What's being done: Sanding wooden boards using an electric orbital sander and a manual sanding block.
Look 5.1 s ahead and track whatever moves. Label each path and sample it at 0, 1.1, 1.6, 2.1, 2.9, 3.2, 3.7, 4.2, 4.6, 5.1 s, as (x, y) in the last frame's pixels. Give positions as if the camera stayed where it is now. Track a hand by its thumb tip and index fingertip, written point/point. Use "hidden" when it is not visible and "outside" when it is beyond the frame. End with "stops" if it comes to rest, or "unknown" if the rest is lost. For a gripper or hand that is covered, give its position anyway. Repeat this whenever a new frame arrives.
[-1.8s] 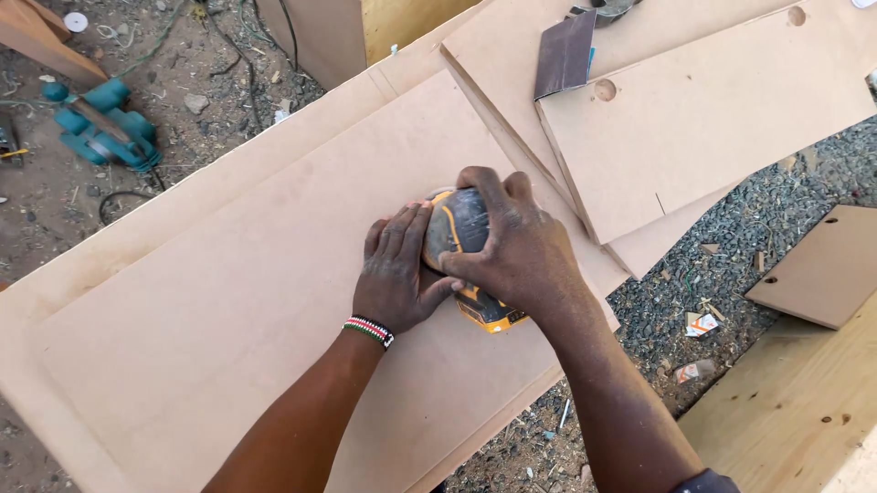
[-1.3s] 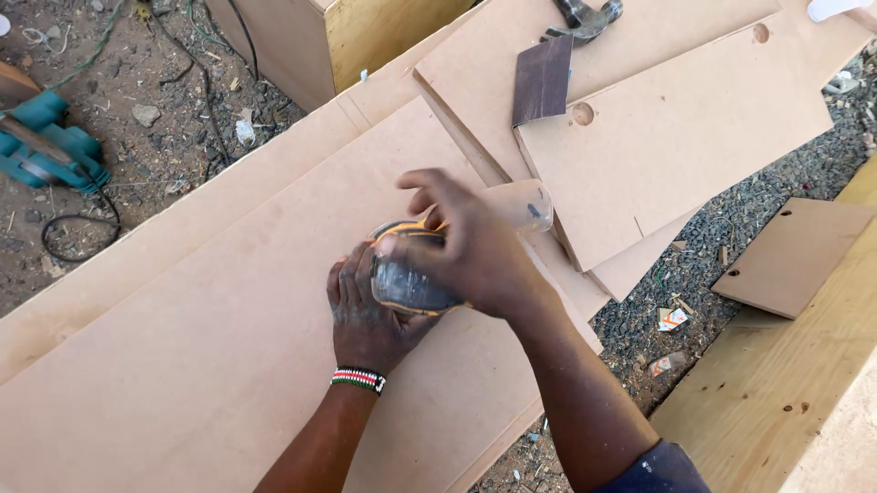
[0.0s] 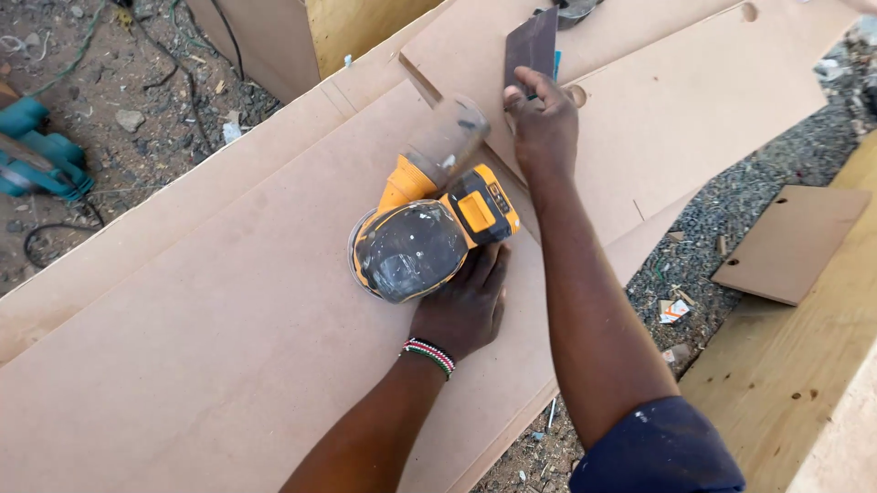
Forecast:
folded dark sandpaper with teal side: (532, 52) (493, 449) outside outside outside outside outside outside outside outside
left hand: (500, 288)/(505, 245) (496, 382)/(495, 335) outside outside outside outside outside outside outside outside
right hand: (511, 92)/(517, 69) (502, 474)/(528, 447) outside outside outside outside outside outside outside outside

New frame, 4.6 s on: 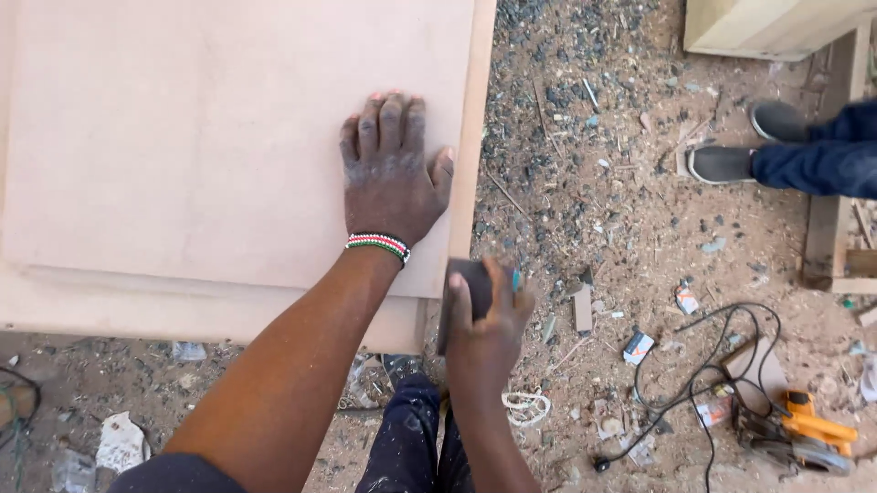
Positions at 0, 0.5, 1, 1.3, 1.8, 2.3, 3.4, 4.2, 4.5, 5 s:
folded dark sandpaper with teal side: (467, 296) (472, 295) (471, 378) (524, 358) (498, 333) (475, 224) (477, 198) (481, 168) (471, 254) (480, 227)
left hand: (446, 153)/(417, 100) (446, 155)/(416, 101) (452, 159)/(418, 103) (464, 238)/(450, 174) (469, 195)/(462, 133) (440, 135)/(401, 75) stops
right hand: (459, 279)/(485, 261) (456, 275)/(517, 253) (454, 359)/(508, 321) (524, 334)/(550, 317) (499, 299)/(507, 274) (465, 185)/(505, 171) (464, 168)/(496, 165) (469, 136)/(500, 133) (461, 230)/(495, 221) (463, 198)/(517, 185)

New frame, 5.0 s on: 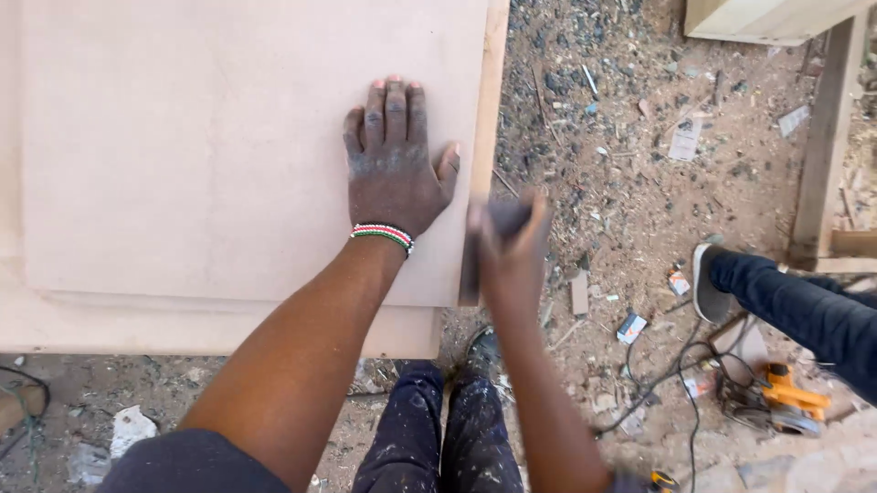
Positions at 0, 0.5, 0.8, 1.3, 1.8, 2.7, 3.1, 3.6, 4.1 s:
folded dark sandpaper with teal side: (493, 236) (498, 182) (499, 196) (494, 233) (501, 351) (493, 331) (526, 350) (538, 353) (566, 404)
left hand: (454, 146)/(413, 83) (453, 146)/(415, 88) (455, 147)/(415, 86) (454, 148)/(414, 87) (453, 147)/(411, 85) (456, 147)/(418, 86) (458, 150)/(414, 85) (481, 336)/(497, 283) (490, 219)/(508, 170)
right hand: (478, 211)/(527, 191) (480, 153)/(541, 134) (477, 165)/(522, 174) (480, 209)/(528, 204) (494, 328)/(521, 319) (464, 302)/(453, 228) (551, 300)/(515, 291) (562, 360)/(555, 320) (593, 385)/(548, 332)

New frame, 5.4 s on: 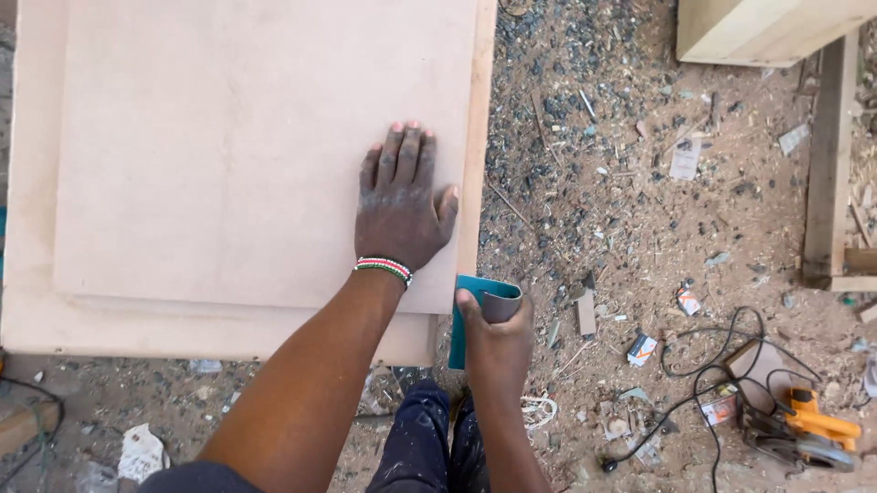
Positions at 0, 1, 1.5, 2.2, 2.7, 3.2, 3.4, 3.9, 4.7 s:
folded dark sandpaper with teal side: (481, 310) (484, 261) (481, 269) (493, 153) (492, 208) outside (502, 80) (506, 64) (528, 45)
left hand: (454, 189)/(431, 135) (454, 194)/(432, 137) (453, 190)/(431, 138) (457, 186)/(434, 135) (455, 147)/(441, 134) (470, 56)/(452, 42) (459, 0)/outside outside outside
right hand: (459, 290)/(496, 301) (461, 241)/(528, 240) (458, 251)/(496, 258) (467, 144)/(511, 145) (469, 188)/(505, 204) outside (484, 54)/(505, 88) (477, 38)/(513, 69) (521, 11)/(523, 18)

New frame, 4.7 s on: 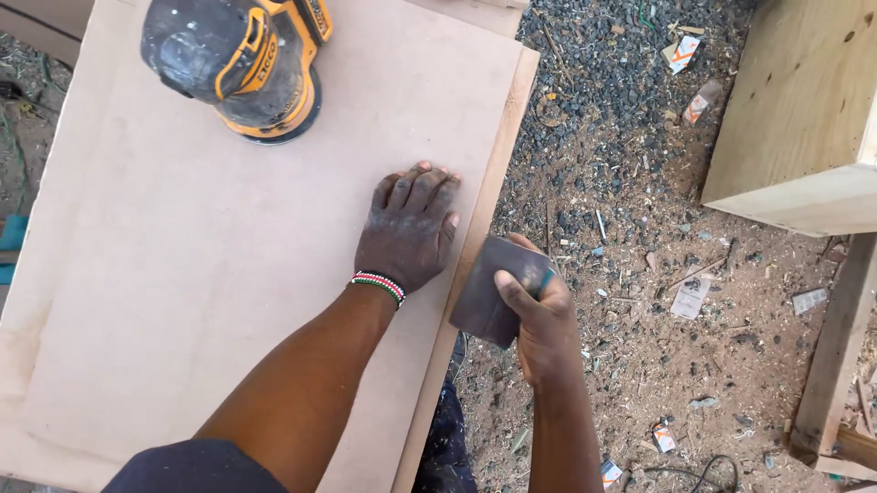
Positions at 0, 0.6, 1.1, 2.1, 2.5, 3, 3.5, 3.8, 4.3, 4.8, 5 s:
folded dark sandpaper with teal side: (499, 290) (473, 290) (479, 270) (479, 280) (532, 107) (470, 298) (488, 237) (504, 192) (494, 229) (482, 271) (534, 94)
right hand: (495, 266)/(503, 253) (467, 268)/(513, 254) (463, 253)/(501, 245) (466, 262)/(507, 250) (525, 97)/(558, 81) (458, 288)/(491, 273) (477, 219)/(511, 213) (490, 172)/(525, 166) (487, 217)/(518, 211) (474, 265)/(506, 254) (528, 82)/(553, 78)

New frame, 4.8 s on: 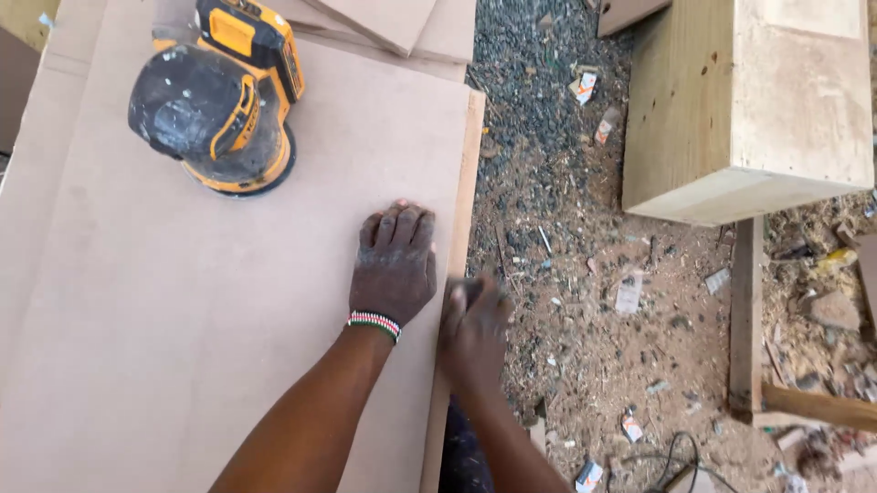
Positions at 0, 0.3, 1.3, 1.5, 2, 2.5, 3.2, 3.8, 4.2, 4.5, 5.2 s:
folded dark sandpaper with teal side: (465, 297) (484, 135) (484, 148) (481, 175) (480, 153) (485, 105) (467, 245) (468, 238) (462, 276) (483, 105) (472, 227)
left hand: (430, 240)/(432, 215) (431, 242)/(433, 216) (442, 143)/(435, 116) stops
right hand: (457, 293)/(482, 278) (479, 125)/(498, 120) (477, 125)/(495, 129) (472, 155)/(484, 166) (474, 130)/(484, 143) (479, 82)/(489, 94) (460, 235)/(475, 229) (459, 218)/(475, 228) (453, 265)/(477, 257) (476, 91)/(500, 83) (461, 211)/(478, 218)

